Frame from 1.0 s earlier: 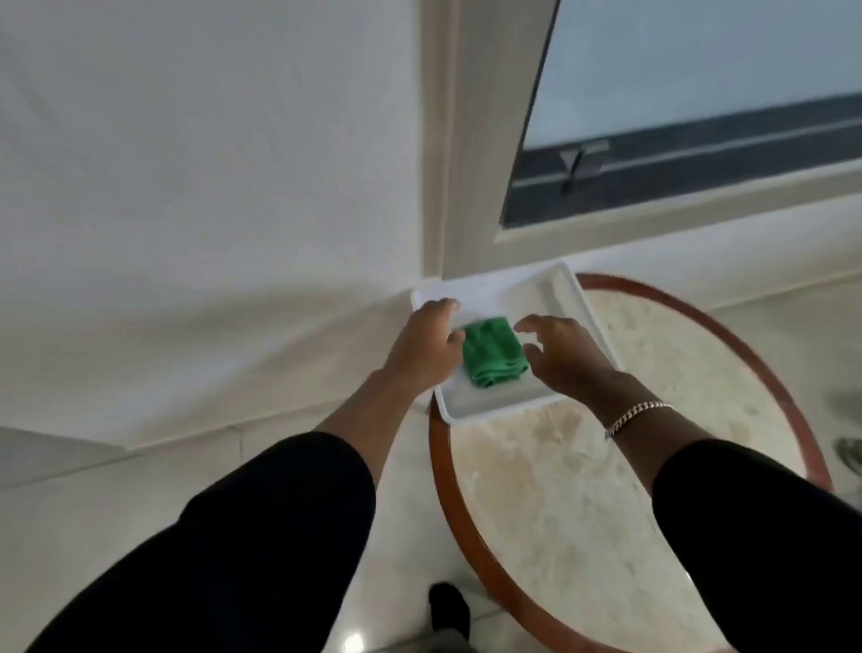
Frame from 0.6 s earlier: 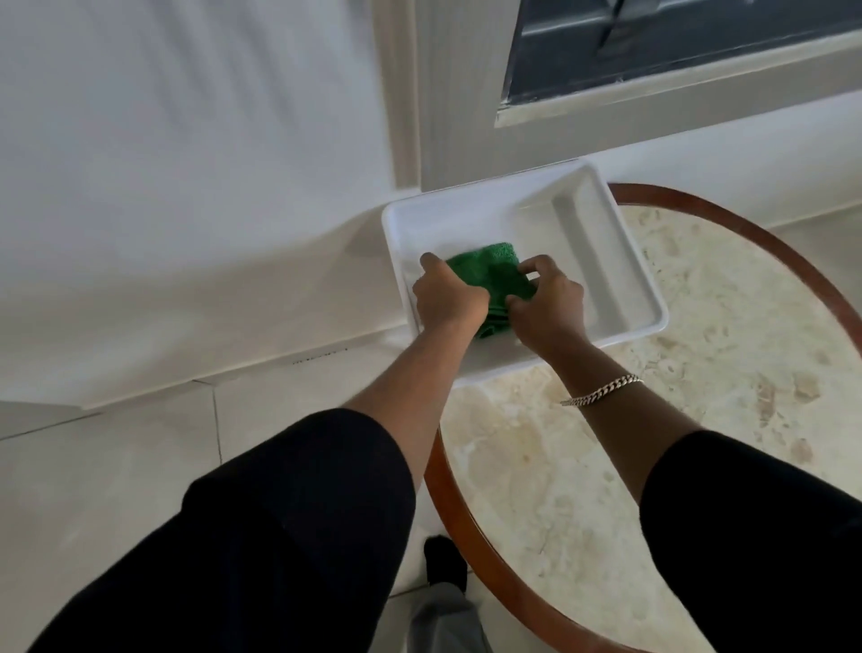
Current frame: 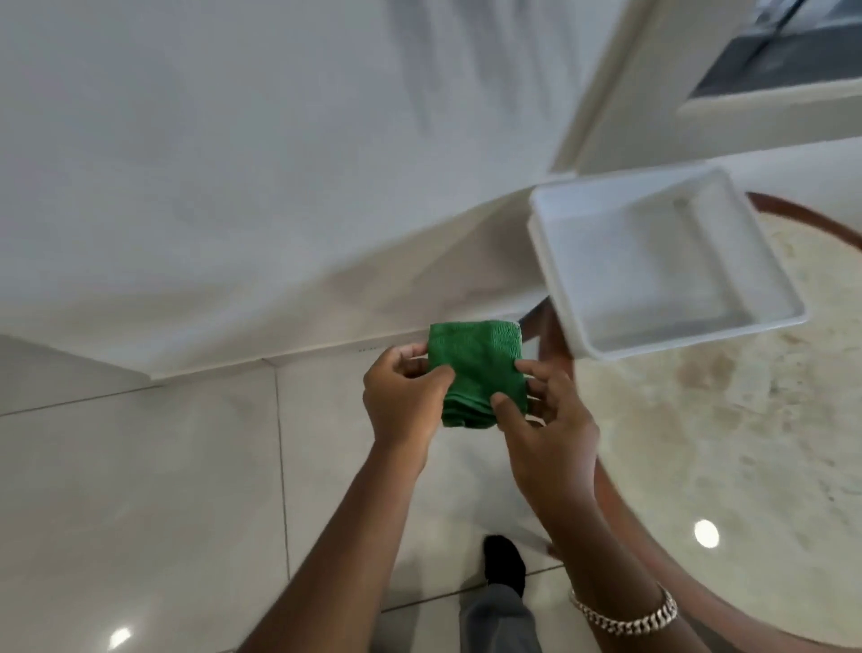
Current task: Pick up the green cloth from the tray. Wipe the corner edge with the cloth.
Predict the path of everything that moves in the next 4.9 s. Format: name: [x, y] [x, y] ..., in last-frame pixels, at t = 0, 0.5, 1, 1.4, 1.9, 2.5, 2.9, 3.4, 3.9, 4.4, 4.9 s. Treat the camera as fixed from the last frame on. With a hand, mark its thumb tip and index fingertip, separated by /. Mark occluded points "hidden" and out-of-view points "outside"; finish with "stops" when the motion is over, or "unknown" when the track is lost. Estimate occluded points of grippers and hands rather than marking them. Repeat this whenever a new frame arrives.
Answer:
folded green cloth: [475, 370] [376, 408] [373, 378] [407, 356] [403, 356] [384, 359] [371, 360] [391, 354] [393, 356] [349, 367] [336, 367]
left hand: [447, 373]/[434, 349] [368, 413]/[357, 405] [336, 395]/[315, 373] [338, 393]/[316, 372] [336, 399]/[316, 375] [333, 401]/[313, 377] [334, 401]/[312, 376] [333, 401]/[313, 376] [326, 408]/[306, 382] stops
right hand: [499, 396]/[516, 365] [393, 411]/[392, 396] [365, 381]/[381, 365] [406, 357]/[418, 348] [401, 363]/[413, 347] [384, 368]/[392, 353] [363, 360]/[380, 355] [383, 355]/[402, 349] [390, 361]/[402, 347] [349, 372]/[357, 358] [336, 373]/[345, 361]

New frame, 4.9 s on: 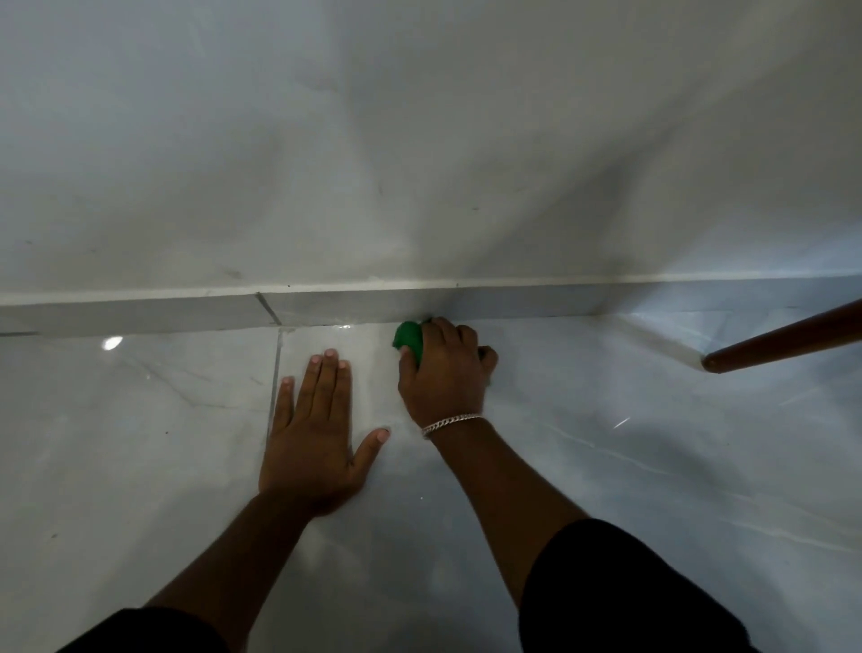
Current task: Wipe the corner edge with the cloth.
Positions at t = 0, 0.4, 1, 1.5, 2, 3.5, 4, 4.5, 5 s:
folded green cloth: [412, 342] [558, 324] [430, 342] [570, 322] [395, 334] [488, 330] [522, 331] [503, 335] [470, 330]
right hand: [411, 355]/[428, 334] [551, 333]/[567, 323] [427, 350]/[439, 324] [557, 326]/[580, 321] [391, 346]/[409, 331] [471, 339]/[493, 330] [511, 347]/[533, 327] [505, 353]/[517, 327] [461, 348]/[483, 326]

